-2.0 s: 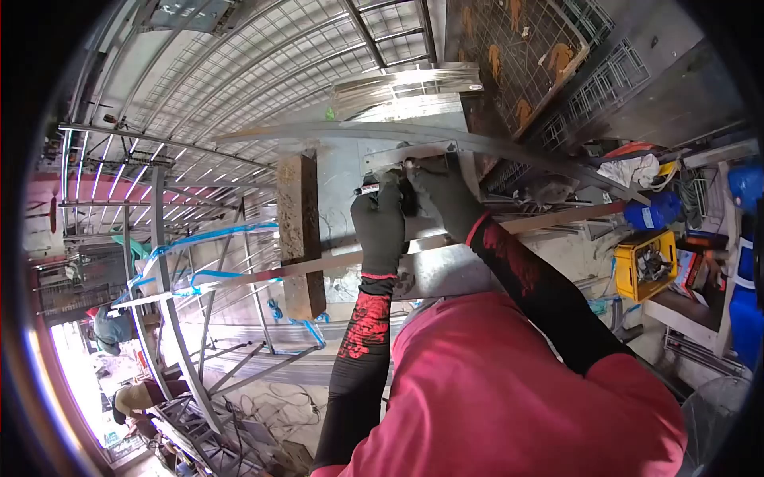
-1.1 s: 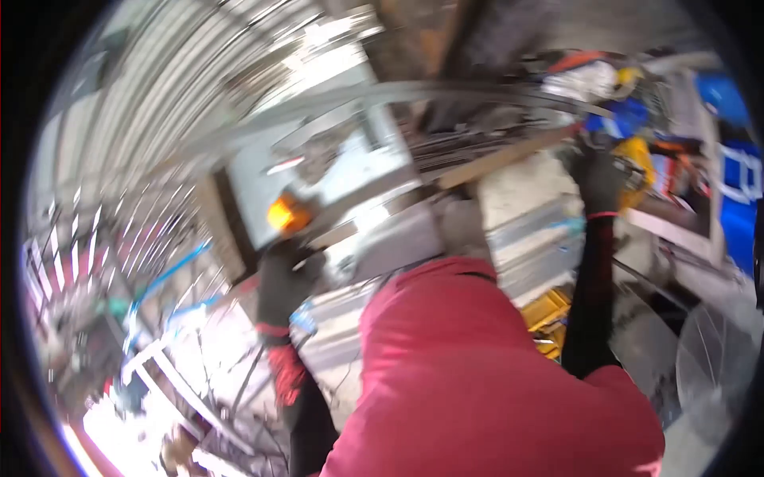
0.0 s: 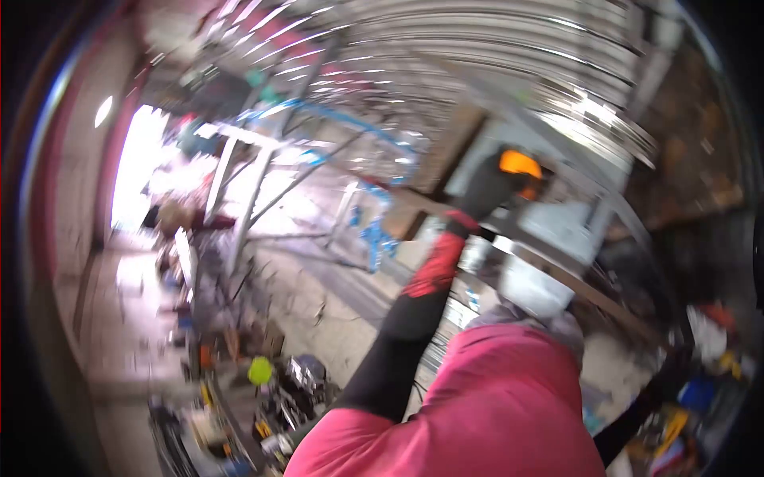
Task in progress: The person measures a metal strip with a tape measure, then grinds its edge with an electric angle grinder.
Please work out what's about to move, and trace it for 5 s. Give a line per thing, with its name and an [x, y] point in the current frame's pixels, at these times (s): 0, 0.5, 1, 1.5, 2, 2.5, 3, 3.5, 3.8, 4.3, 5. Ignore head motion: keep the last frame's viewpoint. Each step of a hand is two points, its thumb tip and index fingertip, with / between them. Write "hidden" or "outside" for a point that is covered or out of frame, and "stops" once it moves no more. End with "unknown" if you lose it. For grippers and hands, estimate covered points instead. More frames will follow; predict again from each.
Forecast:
orange tape measure: [521, 169] [620, 226] [574, 289] [463, 219] [459, 218] [457, 219] [454, 221] [454, 221] [453, 220] [451, 218] [496, 223]
long shiny metal strip with blue film: [489, 236] [488, 245] [488, 245] [488, 245] [488, 245] [488, 243] [492, 245] [491, 244] [495, 242] [498, 241] [521, 244]
left hand: [525, 179]/[517, 158] [616, 242]/[619, 202] [565, 300]/[585, 269] [458, 226]/[470, 201] [454, 223]/[464, 204] [450, 221]/[464, 201] [445, 225]/[460, 202] [446, 224]/[462, 204] [445, 224]/[462, 204] [443, 221]/[459, 202] [500, 231]/[509, 208]
right hand: [683, 353]/[692, 347] [668, 284]/[654, 256] [675, 357]/[677, 346] [688, 366]/[689, 357] [686, 356]/[693, 347] [586, 305]/[588, 289] [587, 300]/[588, 289] [584, 303]/[584, 292] [586, 301]/[585, 292] [584, 300]/[583, 293] [595, 301]/[596, 283]

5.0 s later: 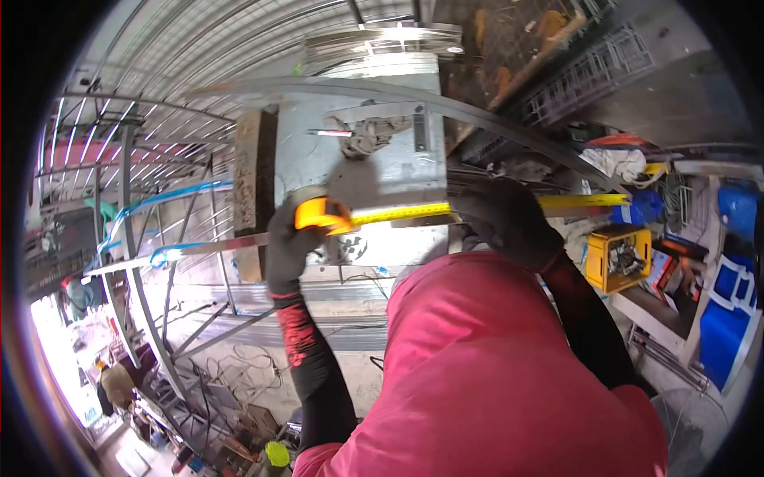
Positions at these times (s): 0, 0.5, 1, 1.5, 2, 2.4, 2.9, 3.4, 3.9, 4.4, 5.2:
orange tape measure: [322, 216] [353, 156] [371, 129] [354, 137] stops
yellow angle grinder: hidden hidden hidden hidden [323, 263] [338, 233] [335, 322] [358, 358] [351, 356] [353, 363] [378, 355]
long shiny metal strip with blue film: [364, 213] [343, 229] [363, 224] [314, 224] [330, 191] [332, 142] [319, 204] stops
left hand: [324, 225]/[321, 196] [360, 161]/[351, 141] [380, 130]/[357, 120] [327, 344]/[327, 339] [356, 298]/[332, 301] [351, 232]/[337, 230] [362, 316]/[356, 321] [405, 363]/[360, 349] [426, 373]/[392, 346] [412, 377]/[390, 355] [413, 355]/[393, 348]
right hand: [467, 225]/[457, 207] [527, 193]/[539, 143] [528, 214]/[525, 179] [511, 227]/[496, 202] [521, 230]/[501, 193] [515, 230]/[500, 194] [421, 319]/[414, 275] [356, 336]/[350, 338] [346, 339]/[341, 321] [351, 343]/[348, 329] [410, 364]/[390, 345]

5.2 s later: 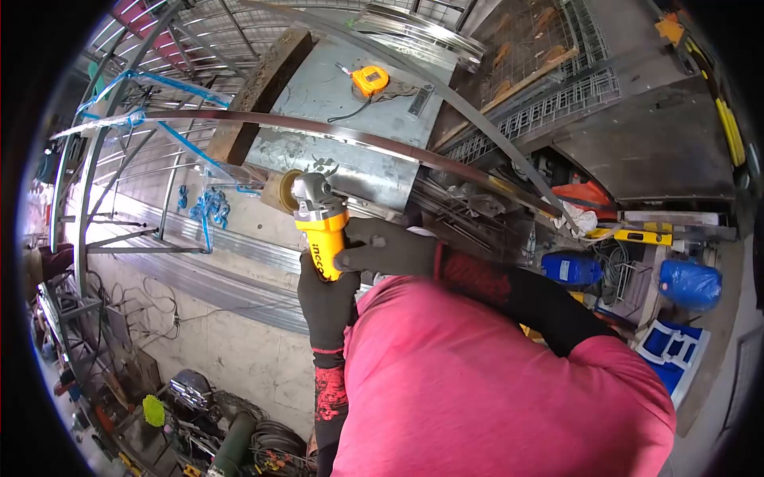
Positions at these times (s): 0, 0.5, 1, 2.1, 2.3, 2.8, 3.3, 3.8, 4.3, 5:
yellow angle grinder: [323, 235] [397, 209] [420, 200] [424, 205] [424, 205] [425, 207] [425, 204] [426, 203] [428, 197] [429, 193]
long shiny metal strip with blue film: [325, 130] [313, 145] [312, 156] stops
left hand: [351, 268]/[331, 257] [411, 245]/[381, 237] [423, 241]/[391, 217] [423, 248]/[395, 220] [422, 248]/[395, 221] [424, 248]/[394, 222] [423, 245]/[396, 219] [425, 245]/[396, 215] [429, 239]/[399, 212] [433, 239]/[401, 213]
right hand: [349, 267]/[331, 247] [443, 162]/[432, 163] [432, 158]/[433, 175] [430, 162]/[428, 176] [428, 164]/[428, 179] [428, 159]/[429, 180] [430, 156]/[431, 178] [431, 156]/[434, 177] [431, 155]/[427, 176] [433, 151]/[428, 174]

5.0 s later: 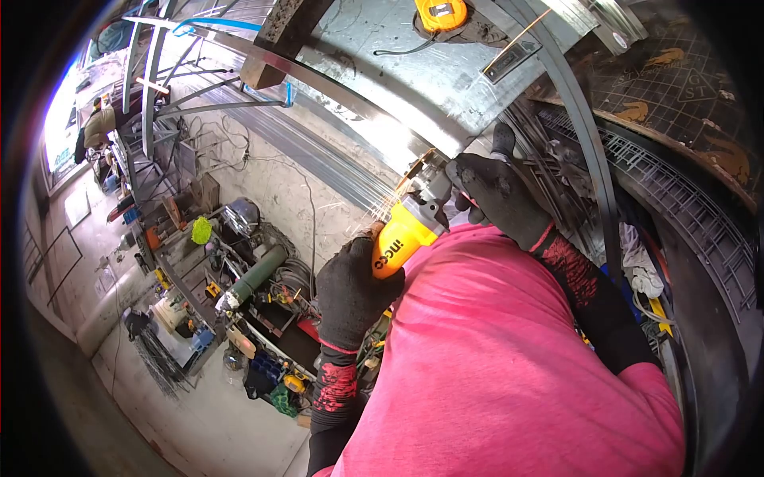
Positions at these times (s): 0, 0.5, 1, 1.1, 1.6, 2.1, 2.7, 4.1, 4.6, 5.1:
yellow angle grinder: [406, 230] [408, 230] [411, 227] [410, 227] [413, 225] [416, 223] [369, 231] [411, 224] [408, 233] [408, 232]
left hand: [395, 269]/[379, 226] [398, 270]/[380, 225] [399, 271]/[380, 224] [401, 270]/[381, 223] [401, 270]/[380, 222] [403, 272]/[383, 226] [381, 276]/[353, 244] [407, 261]/[384, 225] [400, 266]/[380, 226] [400, 266]/[382, 226]

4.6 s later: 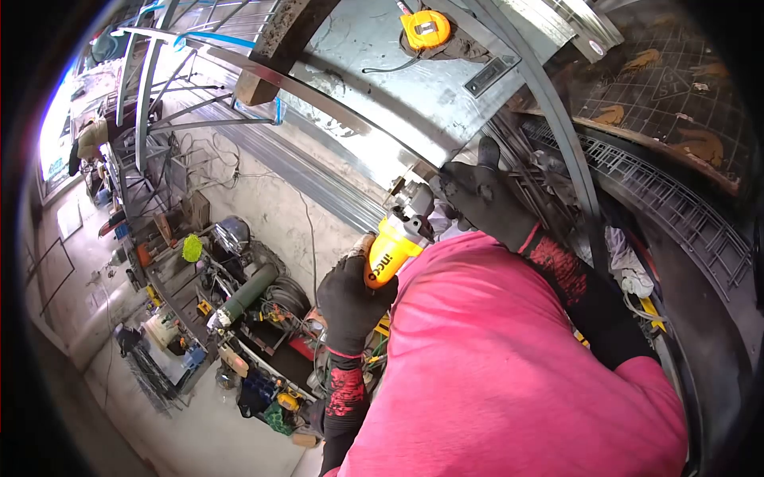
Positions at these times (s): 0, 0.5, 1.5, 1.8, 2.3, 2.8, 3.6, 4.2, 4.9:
yellow angle grinder: [396, 243] [396, 243] [397, 238] [399, 238] [404, 233] [403, 231] [407, 226] [332, 240] [343, 250]
long shiny metal strip with blue film: [338, 111] [338, 112] [337, 109] [335, 110] [330, 108] [331, 107] [330, 107] [327, 110] [326, 92]
left hand: [390, 275]/[370, 237] [390, 275]/[371, 237] [389, 276]/[369, 234] [390, 278]/[370, 234] [396, 275]/[373, 232] [397, 275]/[375, 228] [398, 274]/[376, 230] [352, 285]/[331, 259] [364, 286]/[336, 261]
right hand: [441, 178]/[442, 197] [435, 181]/[439, 197] [436, 179]/[441, 198] [442, 174]/[436, 195] [447, 174]/[441, 192] [449, 173]/[441, 189] [452, 181]/[447, 188] [440, 190]/[434, 207] [447, 184]/[452, 174]

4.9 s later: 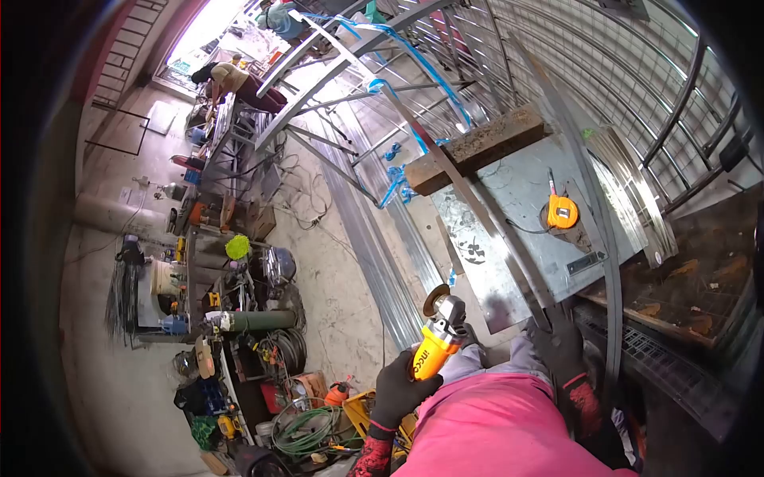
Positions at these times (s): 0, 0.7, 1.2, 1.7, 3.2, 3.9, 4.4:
yellow angle grinder: [437, 342] [482, 353] [477, 356] [479, 356] [482, 353] stops
long shiny metal strip with blue film: [487, 224] [491, 240] stops
left hand: [441, 376]/[423, 348] [466, 379]/[463, 345] [461, 379]/[461, 345] [462, 378]/[463, 344] [463, 378]/[467, 341] [469, 378]/[470, 341] [470, 379]/[470, 341]
right hand: [533, 329]/[538, 324] [533, 322]/[523, 332] [526, 328]/[523, 343] [528, 325]/[524, 343] [532, 325]/[521, 339] [539, 324]/[523, 331] [539, 325]/[524, 332]

